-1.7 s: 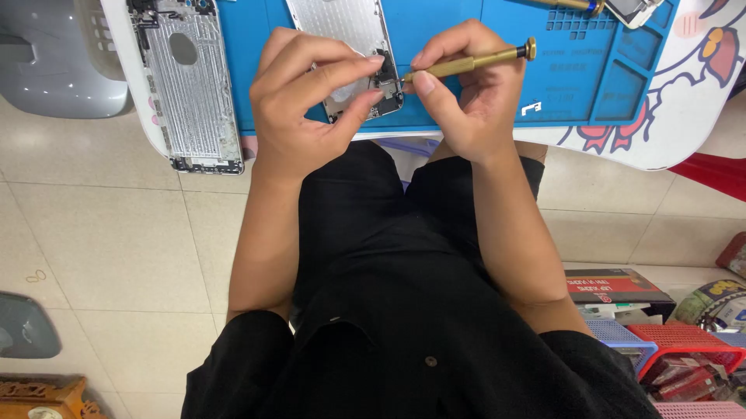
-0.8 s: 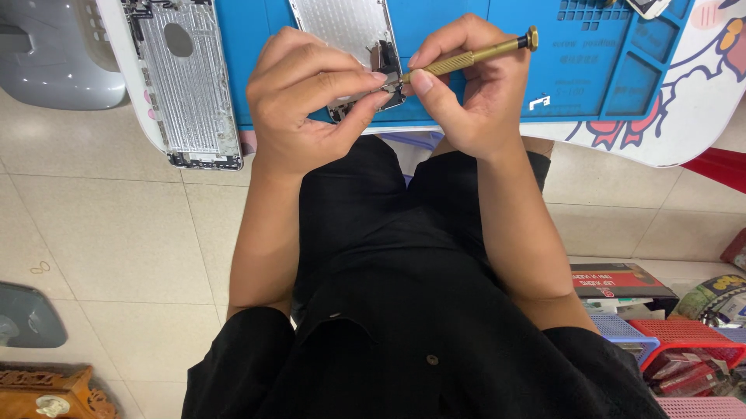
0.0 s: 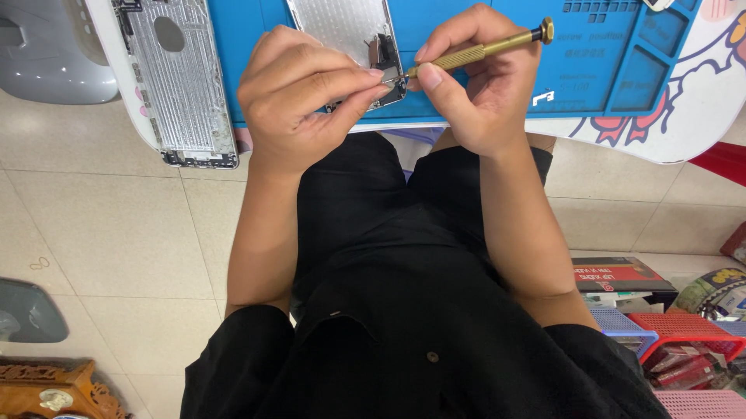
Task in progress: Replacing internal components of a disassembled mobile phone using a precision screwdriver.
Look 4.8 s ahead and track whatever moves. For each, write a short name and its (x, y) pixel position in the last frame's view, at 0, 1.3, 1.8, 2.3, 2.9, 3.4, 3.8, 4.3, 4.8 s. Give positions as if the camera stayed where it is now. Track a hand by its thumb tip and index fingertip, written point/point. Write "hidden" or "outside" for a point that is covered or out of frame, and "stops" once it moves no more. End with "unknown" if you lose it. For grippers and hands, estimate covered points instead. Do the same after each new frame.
gold precision screwdriver with black band: (472, 54) (470, 54) (490, 34) (442, 116) (432, 114) (432, 115) (432, 115) (495, 65) (455, 8)
left hand: (389, 87)/(373, 76) (387, 87)/(373, 76) (335, 48)/(345, 32) (355, 42)/(358, 29) (361, 56)/(366, 27) (373, 59)/(368, 38) (374, 62)/(371, 44) (372, 56)/(371, 44) (364, 55)/(367, 44)
right hand: (425, 61)/(434, 54) (423, 63)/(432, 52) (445, 40)/(449, 35) (417, 112)/(414, 113) (406, 113)/(406, 113) (404, 115)/(408, 115) (405, 118)/(407, 117) (472, 43)/(442, 51) (418, 14)/(423, 21)

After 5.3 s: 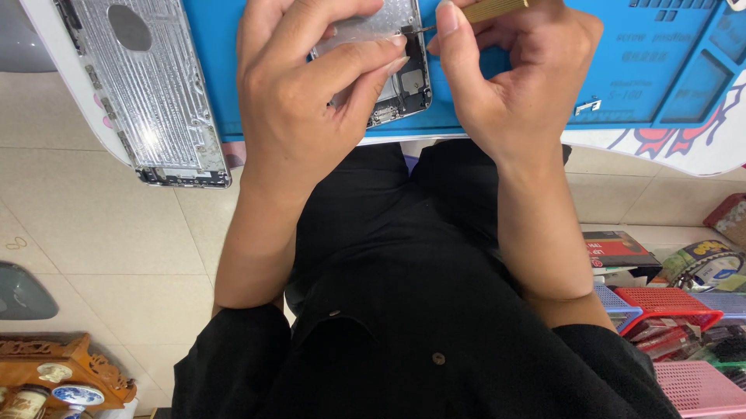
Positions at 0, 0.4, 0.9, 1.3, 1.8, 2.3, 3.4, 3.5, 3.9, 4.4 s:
gold precision screwdriver with black band: (499, 6) (500, 7) (526, 31) (522, 37) (508, 65) (509, 87) (468, 95) stops
silver phone housing with speaker and flex cable: (364, 21) (361, 21) (357, 3) outside outside outside outside stops
left hand: (395, 59)/(396, 44) (395, 57)/(397, 42) (398, 55)/(398, 36) (395, 47)/(398, 24) (398, 44)/(396, 21) (395, 42)/(391, 25) stops
right hand: (451, 11)/(457, 20) (448, 27)/(458, 28) (456, 31)/(466, 9) (455, 32)/(464, 11) (480, 42)/(498, 44) (498, 57)/(490, 61) (464, 84)/(461, 70) (465, 83)/(463, 70) (463, 87)/(462, 75) (457, 90)/(459, 74)

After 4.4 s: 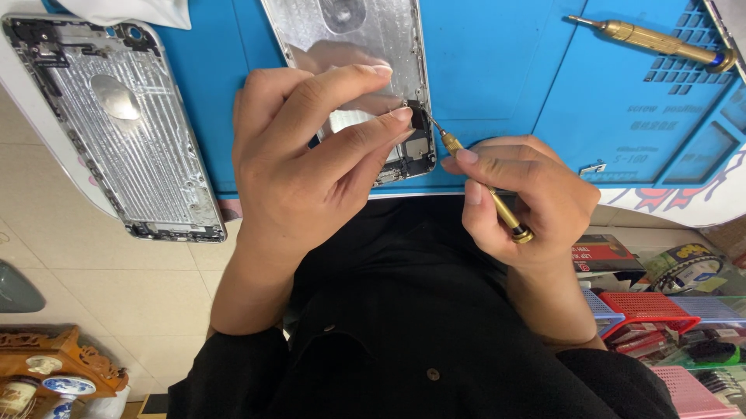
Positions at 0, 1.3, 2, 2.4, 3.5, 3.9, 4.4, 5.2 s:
gold precision screwdriver with black band: (479, 178) (517, 165) (503, 169) (540, 153) (494, 149) (490, 149) (508, 140) (517, 129)
silver phone housing with speaker and flex cable: (353, 65) (352, 68) (354, 66) (352, 70) (354, 81) (355, 79) (355, 75) (355, 69)
left hand: (410, 125)/(409, 117) (404, 134)/(402, 118) (414, 128)/(406, 118) (409, 134)/(402, 121) (408, 136)/(398, 133) (411, 134)/(396, 132) (410, 135)/(403, 125) (406, 130)/(406, 122)
right hand: (470, 168)/(473, 157) (481, 141)/(493, 133) (469, 143)/(479, 141) (503, 135)/(520, 127) (455, 131)/(462, 123) (449, 132)/(460, 124) (469, 128)/(480, 114) (480, 119)/(489, 103)

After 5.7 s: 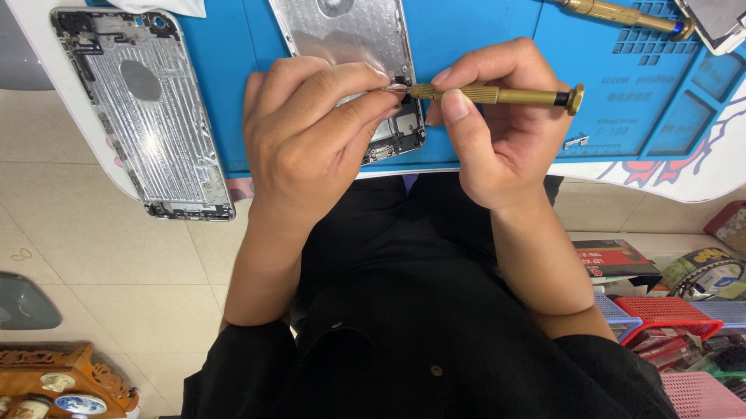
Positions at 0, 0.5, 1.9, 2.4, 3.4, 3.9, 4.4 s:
gold precision screwdriver with black band: (485, 94) (531, 95) (512, 46) (498, 57) (468, 78) (513, 35) (534, 62)
silver phone housing with speaker and flex cable: (349, 49) (347, 50) (354, 54) (353, 45) (347, 52) (349, 52) (359, 82)
left hand: (395, 102)/(393, 94) (394, 106)/(394, 87) (394, 108)/(391, 92) (389, 103)/(391, 87) (397, 99)/(386, 93) (393, 102)/(385, 95) (391, 121)/(385, 122)
right hand: (455, 91)/(460, 78) (502, 84)/(506, 81) (451, 44)/(474, 44) (451, 57)/(460, 59) (417, 76)/(435, 75) (471, 41)/(484, 38) (479, 58)/(478, 45)

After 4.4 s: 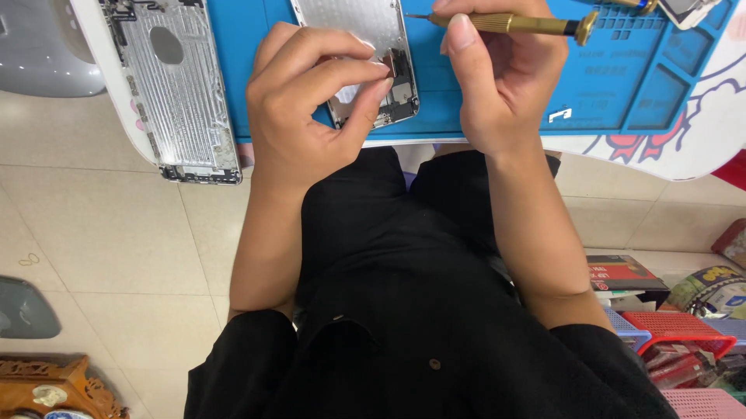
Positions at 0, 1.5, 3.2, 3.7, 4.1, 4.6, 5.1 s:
gold precision screwdriver with black band: (504, 22) (474, 62) outside outside outside outside outside
silver phone housing with speaker and flex cable: (358, 35) (342, 11) (363, 2) stops
left hand: (386, 77)/(379, 72) (392, 102)/(379, 92) (358, 71)/(346, 78) (395, 90)/(390, 84) stops
right hand: (458, 21)/(457, 10) (433, 67)/(437, 58) outside outside unknown

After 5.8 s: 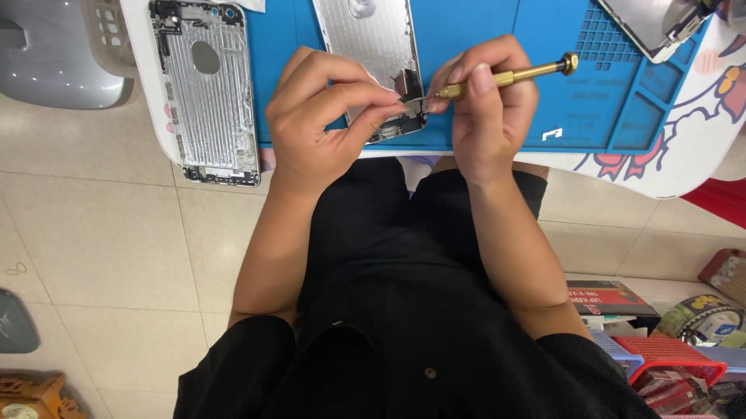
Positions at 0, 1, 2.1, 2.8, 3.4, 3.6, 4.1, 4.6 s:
gold precision screwdriver with black band: (494, 80) (495, 81) (492, 78) (488, 77) (502, 102) (463, 127) (441, 125) (442, 121)
left hand: (406, 107)/(388, 98) (409, 106)/(394, 94) (409, 106)/(394, 97) (412, 115)/(394, 91) (389, 85)/(394, 74) (395, 84)/(396, 73) (395, 77)/(394, 69) (393, 77)/(397, 65)
right hand: (480, 70)/(464, 80) (479, 68)/(455, 76) (476, 65)/(454, 77) (475, 66)/(454, 74) (482, 98)/(463, 76) (431, 122)/(431, 116) (402, 123)/(420, 124) (406, 118)/(417, 118)

